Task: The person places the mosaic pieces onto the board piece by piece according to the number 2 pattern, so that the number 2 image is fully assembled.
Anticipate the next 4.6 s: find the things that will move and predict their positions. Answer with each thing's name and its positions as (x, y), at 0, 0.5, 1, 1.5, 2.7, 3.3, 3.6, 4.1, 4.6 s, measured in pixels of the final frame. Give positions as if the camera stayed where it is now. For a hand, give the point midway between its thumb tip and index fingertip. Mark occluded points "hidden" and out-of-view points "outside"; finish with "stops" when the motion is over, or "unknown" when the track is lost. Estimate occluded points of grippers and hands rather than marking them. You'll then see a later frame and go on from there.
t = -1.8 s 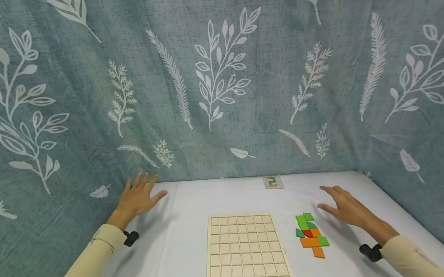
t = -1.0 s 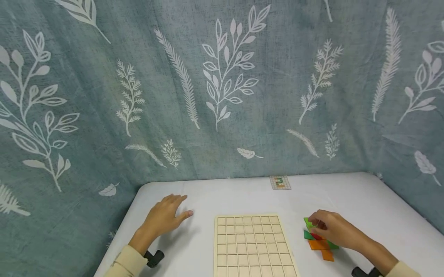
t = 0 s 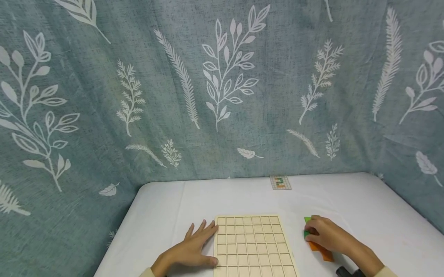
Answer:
dark green quarter-circle tile: (307, 234) (305, 230) (301, 224) (294, 220) (270, 216) (261, 220) (258, 222) (258, 224) (257, 227)
right hand: (306, 234) (304, 231) (299, 222) (295, 218) (273, 214) (263, 218) (260, 220) (260, 222) (258, 223)

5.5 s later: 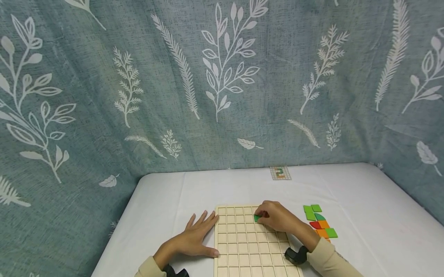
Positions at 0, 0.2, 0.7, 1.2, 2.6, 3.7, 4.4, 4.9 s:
right hand: (260, 215) (260, 215) (261, 215) (260, 215) (282, 204) (319, 204) stops

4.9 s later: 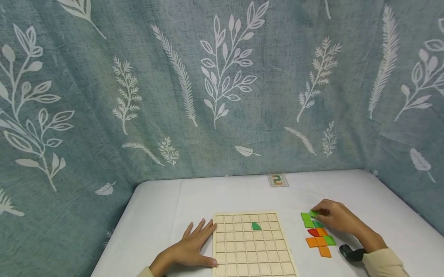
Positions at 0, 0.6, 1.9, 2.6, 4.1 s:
light green square tile: (314, 214) (304, 206) (254, 218) (248, 222) (247, 226)
right hand: (315, 213) (305, 206) (257, 217) (252, 219) (250, 224)

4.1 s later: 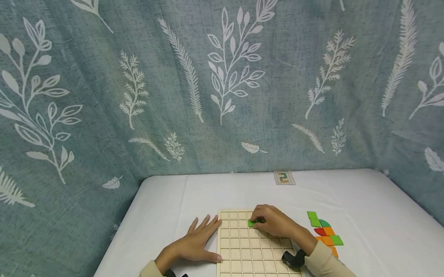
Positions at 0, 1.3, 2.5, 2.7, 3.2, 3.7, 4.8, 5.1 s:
right hand: (255, 222) (256, 222) (287, 216) (297, 218) (316, 230) (319, 240) stops

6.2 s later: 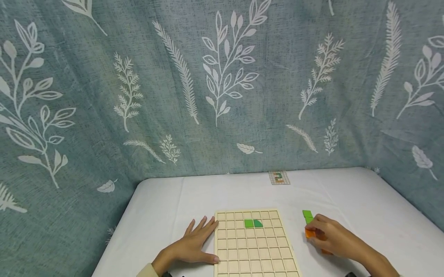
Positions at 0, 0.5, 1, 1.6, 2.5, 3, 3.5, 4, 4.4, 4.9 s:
orange square tile: (310, 233) (303, 227) (291, 220) (276, 217) (256, 216) (249, 216) (243, 216) (240, 219) stops
right hand: (308, 231) (303, 225) (292, 219) (277, 216) (258, 216) (250, 215) (245, 215) (242, 218) stops

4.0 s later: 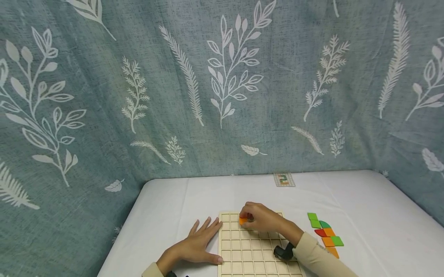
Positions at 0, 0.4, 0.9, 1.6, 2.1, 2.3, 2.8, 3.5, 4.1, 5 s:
right hand: (246, 219) (246, 222) (246, 222) (245, 224) (245, 224) (245, 224) (248, 219) (276, 214) (309, 206) (313, 215)

